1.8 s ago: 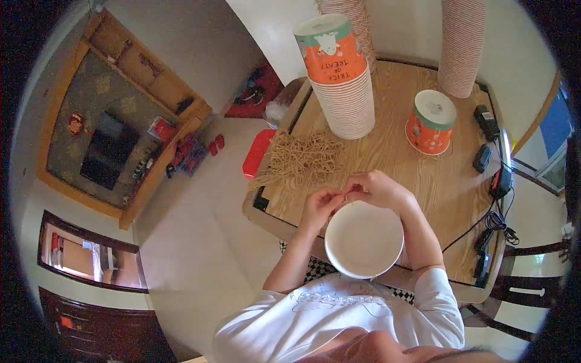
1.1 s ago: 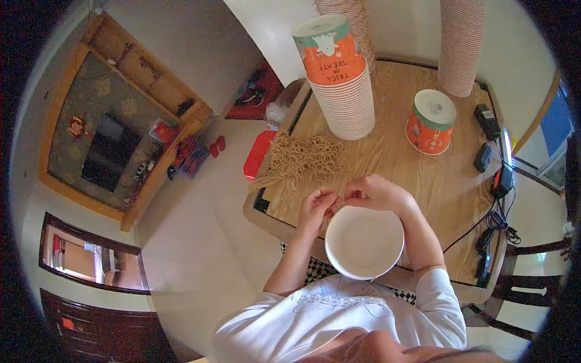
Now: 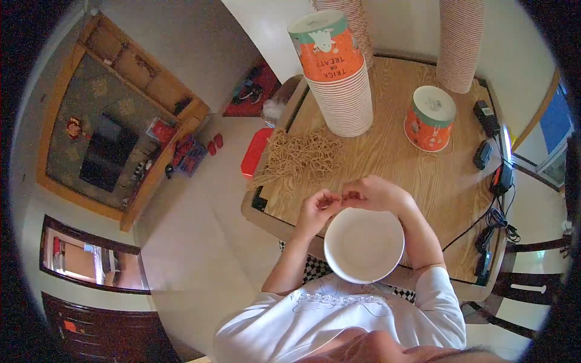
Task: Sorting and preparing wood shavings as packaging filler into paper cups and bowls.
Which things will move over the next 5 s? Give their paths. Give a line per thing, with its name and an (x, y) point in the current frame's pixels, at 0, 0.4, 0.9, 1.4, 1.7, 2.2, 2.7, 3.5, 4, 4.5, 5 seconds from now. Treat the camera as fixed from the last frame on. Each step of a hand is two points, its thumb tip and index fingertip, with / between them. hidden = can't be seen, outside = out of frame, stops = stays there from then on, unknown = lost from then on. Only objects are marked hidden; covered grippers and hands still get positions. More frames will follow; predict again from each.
right hand: (348, 205)/(348, 200) (349, 201)/(347, 195) (345, 202)/(347, 194) (348, 200)/(348, 193) (348, 200)/(348, 194) (349, 198)/(346, 196) (351, 199)/(349, 196) (352, 198)/(351, 192) stops

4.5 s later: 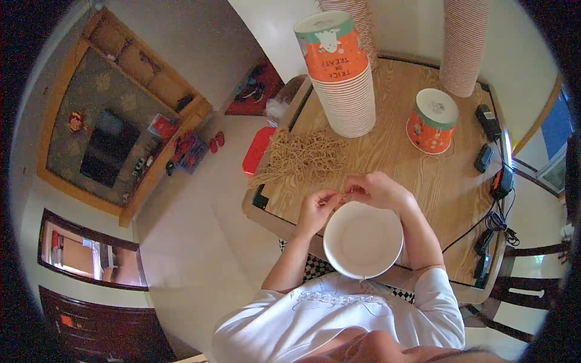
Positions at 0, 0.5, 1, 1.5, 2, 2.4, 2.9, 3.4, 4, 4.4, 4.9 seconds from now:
paper bucket with white interior: (363, 240) (364, 238) (363, 239) (362, 241) (360, 242) (358, 240) (356, 247) (358, 253) stops
piece of tan twine: (346, 195) (344, 194) (344, 194) (345, 197) (344, 198) (345, 194) (343, 199) (346, 203) (355, 202) stops
left hand: (338, 196)/(339, 196) (338, 195)/(338, 195) (339, 197)/(338, 196) (331, 201)/(330, 198) (334, 192)/(335, 190) (338, 191)/(338, 190) (337, 195)/(335, 195) (340, 204)/(339, 201) (344, 200)/(343, 198) stops
right hand: (353, 195)/(354, 191) (355, 194)/(353, 191) (350, 196)/(349, 191) (351, 197)/(350, 194) (354, 199)/(353, 195) (349, 195)/(348, 191) (347, 207)/(348, 206) (347, 206)/(357, 205) (352, 202)/(353, 196) stops

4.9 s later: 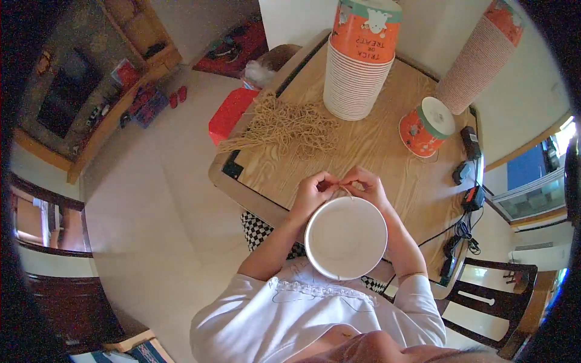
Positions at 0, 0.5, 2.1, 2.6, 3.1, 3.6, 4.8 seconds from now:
paper bucket with white interior: (346, 238) (346, 243) (345, 243) (345, 245) (345, 245) (345, 248) (345, 252)
piece of tan twine: (346, 190) (348, 194) (353, 196) (353, 198) (354, 198) (353, 203) (356, 206)
left hand: (337, 187)/(335, 183) (340, 189)/(338, 188) (348, 192)/(347, 191) (348, 193)/(347, 192) (347, 193)/(346, 193) (346, 192)/(344, 192) (353, 211)/(356, 202)
right hand: (343, 188)/(344, 184) (346, 194)/(346, 190) (354, 194)/(355, 192) (352, 198)/(355, 194) (353, 200)/(356, 194) (354, 208)/(355, 203) (355, 216)/(355, 210)

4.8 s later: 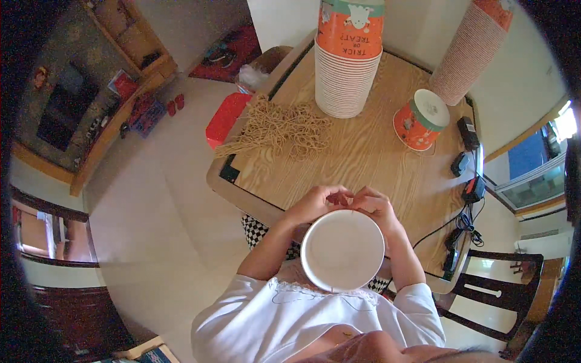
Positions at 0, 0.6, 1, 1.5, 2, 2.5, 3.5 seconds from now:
paper bucket with white interior: (342, 250) (341, 252) (341, 255) (340, 256) (337, 227) (323, 178) (334, 215)
piece of tan twine: (351, 204) (348, 209) (346, 212) (343, 216) (322, 182) (352, 209) (332, 178)
left hand: (349, 208)/(352, 200) (344, 211)/(347, 207) (343, 211)/(345, 207) (339, 212)/(340, 211) (304, 181)/(313, 166) (342, 228)/(345, 221) (307, 196)/(307, 169)
right hand: (351, 213)/(351, 207) (349, 213)/(349, 208) (349, 218)/(349, 212) (353, 221)/(350, 216) (363, 197)/(360, 182) (359, 187)/(357, 178) (374, 167)/(367, 152)

